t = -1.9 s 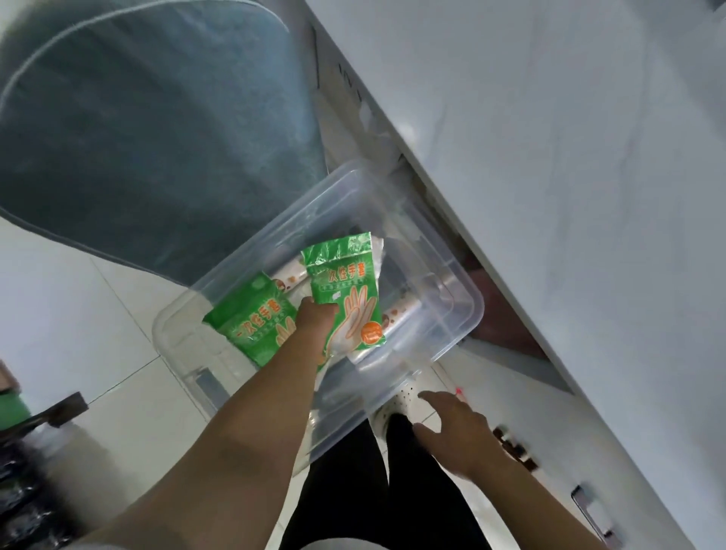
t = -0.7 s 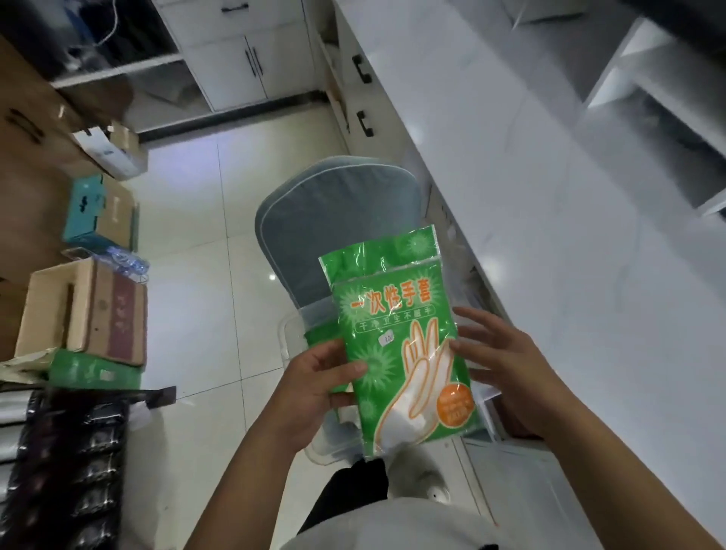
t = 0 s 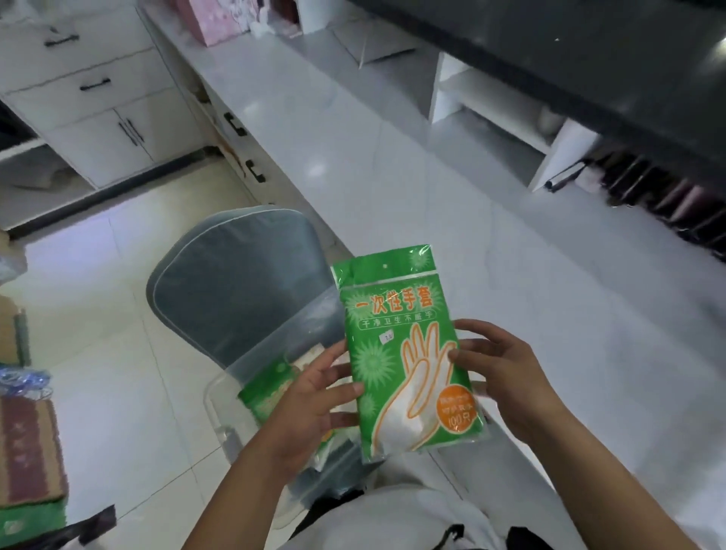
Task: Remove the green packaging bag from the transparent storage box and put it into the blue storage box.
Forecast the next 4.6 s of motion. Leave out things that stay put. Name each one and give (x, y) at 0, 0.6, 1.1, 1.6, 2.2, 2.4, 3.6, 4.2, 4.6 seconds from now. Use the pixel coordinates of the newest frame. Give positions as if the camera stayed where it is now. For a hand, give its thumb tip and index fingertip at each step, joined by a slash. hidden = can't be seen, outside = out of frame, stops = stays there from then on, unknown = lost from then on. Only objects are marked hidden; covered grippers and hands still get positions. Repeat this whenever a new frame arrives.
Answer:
green disposable glove packet: (406, 349) (559, 369) (562, 367) (562, 367) (562, 367) (562, 367) (562, 367) hidden hidden
green disposable glove packet: (270, 392) (270, 392) (270, 392) (270, 392) (270, 392) (271, 408) (287, 356) (591, 365) (630, 367)
left hand: (371, 387)/(364, 341) (522, 373)/(535, 343) (374, 405)/(376, 377) (234, 454)/(219, 430) (242, 450)/(217, 440) (241, 452)/(221, 441) (296, 391)/(301, 359) (510, 370)/(514, 342) (529, 360)/(554, 340)
right hand: (454, 354)/(450, 331) (611, 385)/(610, 381) (458, 421)/(455, 386) (295, 437)/(297, 408) (297, 405)/(310, 389) (299, 406)/(299, 401) (350, 369)/(349, 362) (619, 387)/(623, 368) (642, 384)/(629, 370)

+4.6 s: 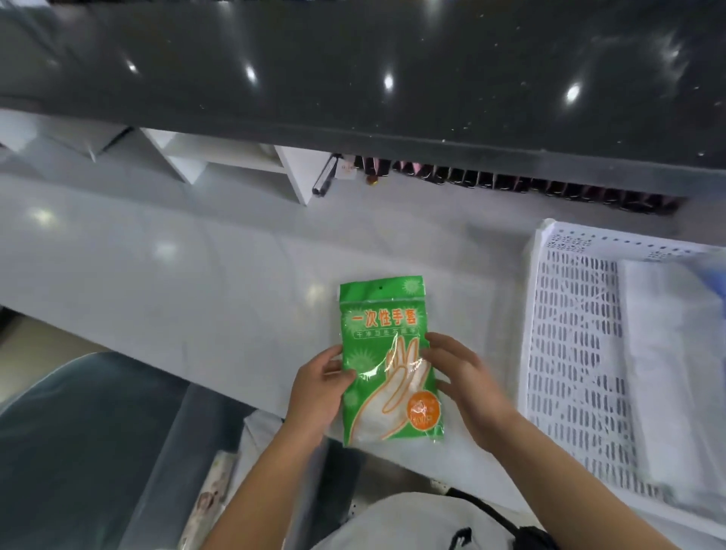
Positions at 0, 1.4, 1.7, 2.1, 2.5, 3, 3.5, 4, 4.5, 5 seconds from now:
green disposable glove packet: (389, 359) outside outside outside outside outside outside outside outside outside
left hand: (353, 377)/(357, 348) outside/(425, 543) outside outside outside outside outside outside outside outside
right hand: (420, 355)/(420, 337) outside outside outside unknown

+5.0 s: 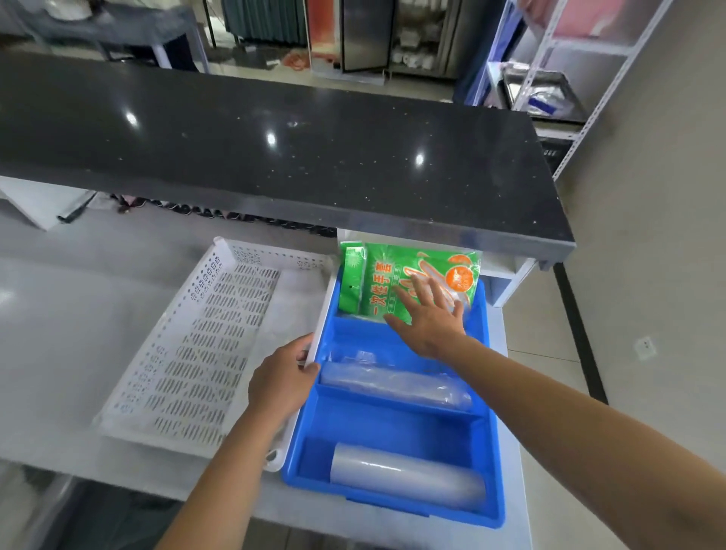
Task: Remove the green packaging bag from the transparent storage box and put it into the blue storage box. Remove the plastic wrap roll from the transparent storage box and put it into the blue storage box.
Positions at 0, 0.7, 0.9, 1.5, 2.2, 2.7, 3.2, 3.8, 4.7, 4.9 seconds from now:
left hand: (315, 360)/(314, 329) (316, 378)/(308, 337) (321, 454)/(305, 392) outside outside outside outside outside outside outside
right hand: (385, 313)/(394, 285) (419, 494)/(441, 439) outside/(440, 510) outside outside outside outside outside outside outside

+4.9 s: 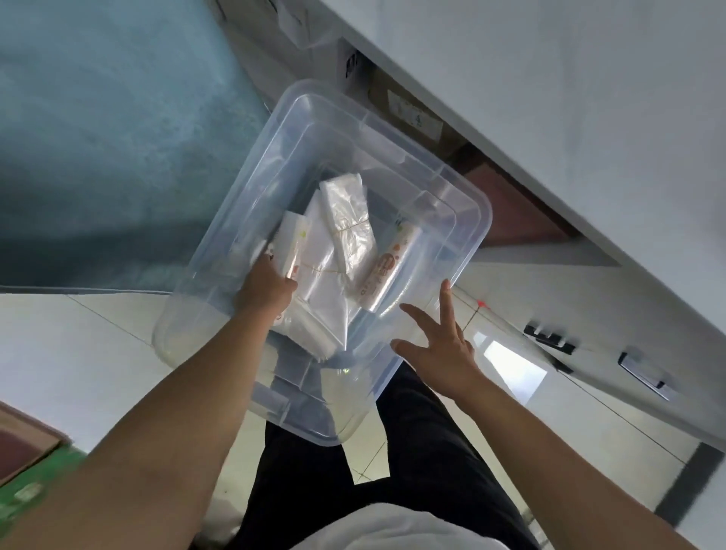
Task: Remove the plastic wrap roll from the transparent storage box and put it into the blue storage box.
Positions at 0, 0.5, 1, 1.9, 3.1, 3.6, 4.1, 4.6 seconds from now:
labeled plastic wrap roll: (286, 259) (279, 333) (277, 324) (265, 469) outside outside outside outside
labeled plastic wrap roll: (388, 266) (388, 266) (389, 260) (416, 361) outside hidden outside outside
left hand: (298, 280)/(275, 260) (293, 346)/(273, 328) (292, 329)/(277, 321) (302, 534)/(264, 441) outside outside outside outside
right hand: (391, 339)/(395, 304) (373, 305)/(374, 286) (369, 286)/(350, 260) (420, 353)/(406, 320) outside outside outside outside

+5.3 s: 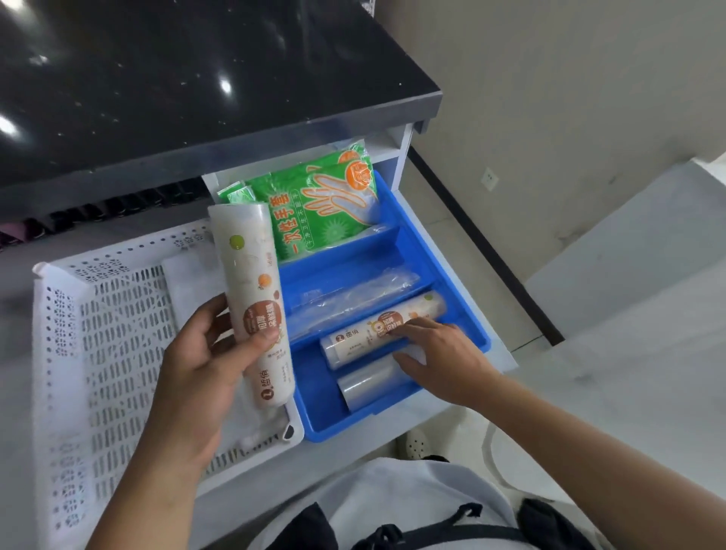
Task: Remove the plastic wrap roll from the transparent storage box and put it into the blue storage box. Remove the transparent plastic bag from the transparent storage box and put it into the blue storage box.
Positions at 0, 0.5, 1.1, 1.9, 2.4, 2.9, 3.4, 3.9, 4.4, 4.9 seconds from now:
labeled plastic wrap roll: (255, 304) (406, 326) (410, 335) (414, 340) (414, 340) hidden hidden hidden hidden hidden
labeled plastic wrap roll: (382, 329) (450, 308) (550, 276) (550, 276) hidden hidden hidden hidden hidden hidden
left hand: (276, 338)/(260, 296) (402, 367)/(396, 311) (406, 353)/(400, 308) (445, 418)/(410, 353) outside outside outside outside outside outside
right hand: (395, 352)/(389, 326) (501, 329)/(495, 317) (518, 346)/(511, 314) (496, 355)/(470, 321) outside outside outside outside outside outside

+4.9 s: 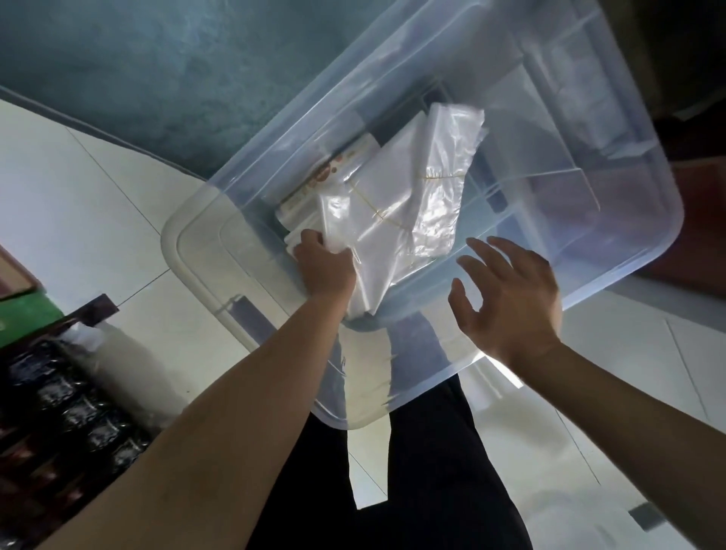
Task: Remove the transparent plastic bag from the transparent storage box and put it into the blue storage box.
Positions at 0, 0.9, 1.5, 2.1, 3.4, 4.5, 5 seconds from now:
bundle of transparent plastic bags: (339, 238) (469, 282) (456, 277) (529, 301) (510, 307) outside outside
bundle of transparent plastic bags: (445, 181) (445, 181) (445, 181) (445, 181) (354, 202) hidden hidden
left hand: (346, 250)/(327, 241) (439, 250)/(424, 203) (470, 288)/(436, 246) (463, 200)/(456, 186) (470, 312)/(507, 289) unknown
right hand: (459, 277)/(465, 260) (480, 294)/(480, 274) (477, 291)/(471, 266) (548, 324)/(550, 296) (635, 397)/(602, 344) unknown

